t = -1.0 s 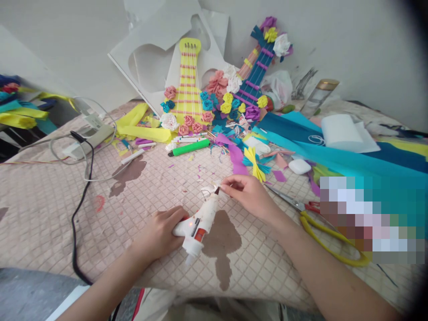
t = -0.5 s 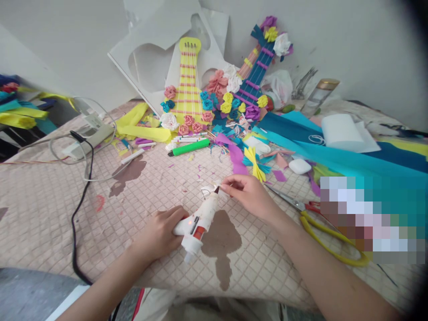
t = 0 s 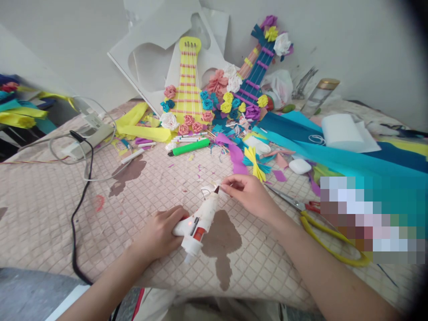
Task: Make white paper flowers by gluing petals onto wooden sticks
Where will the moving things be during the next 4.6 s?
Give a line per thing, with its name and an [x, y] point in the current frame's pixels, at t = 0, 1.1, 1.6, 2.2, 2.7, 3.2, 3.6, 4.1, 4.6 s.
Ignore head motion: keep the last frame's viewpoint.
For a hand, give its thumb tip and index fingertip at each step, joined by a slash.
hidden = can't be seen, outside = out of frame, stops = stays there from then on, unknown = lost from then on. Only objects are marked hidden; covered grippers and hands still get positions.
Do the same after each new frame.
white hot glue gun: [199, 224] [183, 216] [128, 175] [123, 176] stops
left hand: [186, 226]/[187, 225] [181, 221]/[182, 221] [140, 187]/[140, 186] [96, 196]/[102, 189] [220, 198]/[217, 183] [222, 195]/[220, 195] [221, 195]/[220, 195] [221, 195]/[221, 199] [221, 196]/[221, 202]

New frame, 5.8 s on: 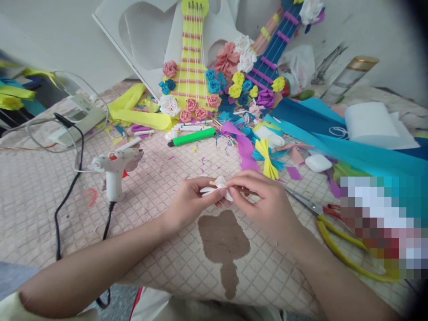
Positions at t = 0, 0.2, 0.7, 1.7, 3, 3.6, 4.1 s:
white paper petal piece: [219, 187] [218, 186] [219, 186] [216, 186] [219, 198] [219, 198] [225, 194]
left hand: [227, 192]/[227, 198] [226, 191]/[227, 196] [225, 189]/[225, 179] [222, 184]/[220, 186] [224, 204]/[230, 179] [226, 207]/[232, 180] [222, 194]/[225, 185]
right hand: [234, 188]/[226, 189] [235, 187]/[225, 187] [234, 189]/[231, 182] [232, 190]/[229, 187] [226, 190]/[224, 194] [224, 193]/[223, 197] [229, 184]/[228, 191]

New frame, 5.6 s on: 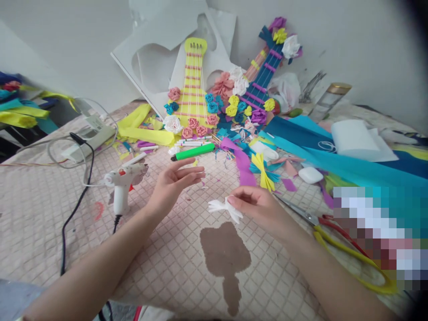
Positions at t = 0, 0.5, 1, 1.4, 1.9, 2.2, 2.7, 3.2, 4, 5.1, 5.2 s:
white paper petal piece: [225, 208] [224, 208] [224, 209] [224, 208] [224, 214] [216, 225] [226, 236] stops
left hand: [198, 173]/[196, 162] [196, 174]/[203, 170] [195, 175]/[200, 169] [203, 182]/[204, 167] [203, 184]/[207, 167] [207, 202]/[220, 181] [217, 228]/[226, 235] [221, 236]/[231, 240] [217, 239]/[226, 241] [216, 223]/[226, 213] [215, 223]/[226, 214]
right hand: [228, 199]/[228, 204] [227, 200]/[228, 206] [226, 201]/[227, 206] [226, 201]/[227, 207] [225, 204]/[226, 210] [221, 224]/[221, 223] [225, 207]/[221, 206] [217, 212]/[219, 219] [223, 224]/[217, 220] [224, 156]/[229, 169] [223, 156]/[226, 164]

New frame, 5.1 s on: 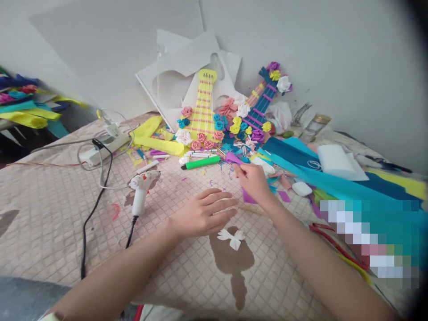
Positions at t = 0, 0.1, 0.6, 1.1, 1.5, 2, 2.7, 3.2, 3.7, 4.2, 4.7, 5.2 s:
left hand: [229, 223]/[236, 215] [228, 223]/[237, 216] [221, 222]/[221, 226] [220, 223]/[221, 227] [221, 223]/[227, 222] [222, 224]/[225, 225] [224, 225]/[226, 226] [224, 225]/[228, 222] [226, 225]/[228, 223] [226, 227]/[231, 224] stops
right hand: [233, 168]/[235, 179] [231, 168]/[233, 175] [231, 191]/[229, 192] [232, 182]/[233, 189] [238, 178]/[239, 178] [230, 189]/[227, 193] [224, 204]/[222, 207] [243, 187]/[243, 187] [232, 201]/[224, 201] [250, 178]/[251, 190] [223, 206]/[220, 209] [240, 190]/[241, 197]

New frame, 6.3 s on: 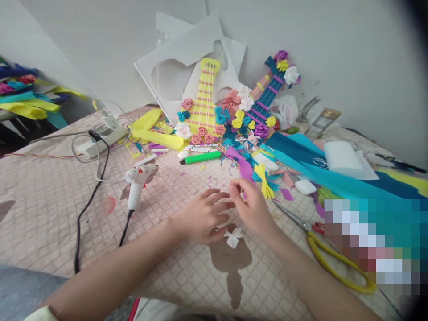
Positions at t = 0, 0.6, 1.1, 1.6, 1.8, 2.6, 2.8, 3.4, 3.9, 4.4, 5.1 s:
white paper petal piece: [233, 236] [233, 236] [232, 235] [231, 234] [231, 232] [228, 198] [228, 199] [228, 205] [225, 202] stops
left hand: [228, 229]/[227, 222] [229, 245]/[231, 241] [228, 246]/[231, 244] [230, 247]/[236, 224] [230, 242]/[235, 230] [225, 196]/[225, 204] [225, 196]/[225, 202] [231, 205]/[229, 206] [227, 201]/[226, 202] stops
right hand: [230, 186]/[230, 195] [227, 198]/[221, 205] [215, 218]/[199, 211] [248, 182]/[247, 176] [250, 181]/[249, 177] [246, 184]/[246, 191] [248, 182]/[249, 190] [231, 200]/[229, 204] [250, 184]/[245, 181] [245, 187]/[242, 184] [244, 186]/[243, 175]

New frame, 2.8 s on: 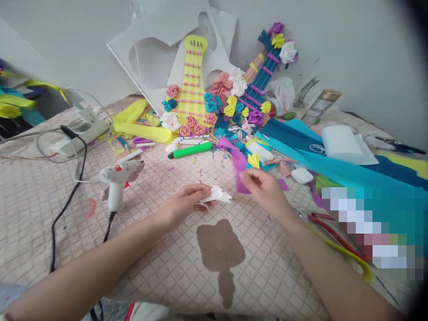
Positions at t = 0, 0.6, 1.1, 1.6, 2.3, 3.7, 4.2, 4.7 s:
thin wooden stick: [244, 201] [244, 201] [244, 201] [244, 201] [244, 201] [237, 196] stops
left hand: [214, 192]/[215, 199] [221, 201]/[220, 202] [216, 198]/[216, 198] [215, 196]/[215, 195] [214, 195]/[215, 195] [213, 193]/[213, 191] [216, 196]/[215, 194] [218, 199]/[219, 195]
right hand: [239, 176]/[242, 183] [220, 196]/[219, 200] [242, 177]/[237, 174] [237, 180]/[234, 177] [235, 180]/[235, 168] [229, 198]/[228, 197] [228, 193]/[220, 192] [225, 196]/[218, 190]

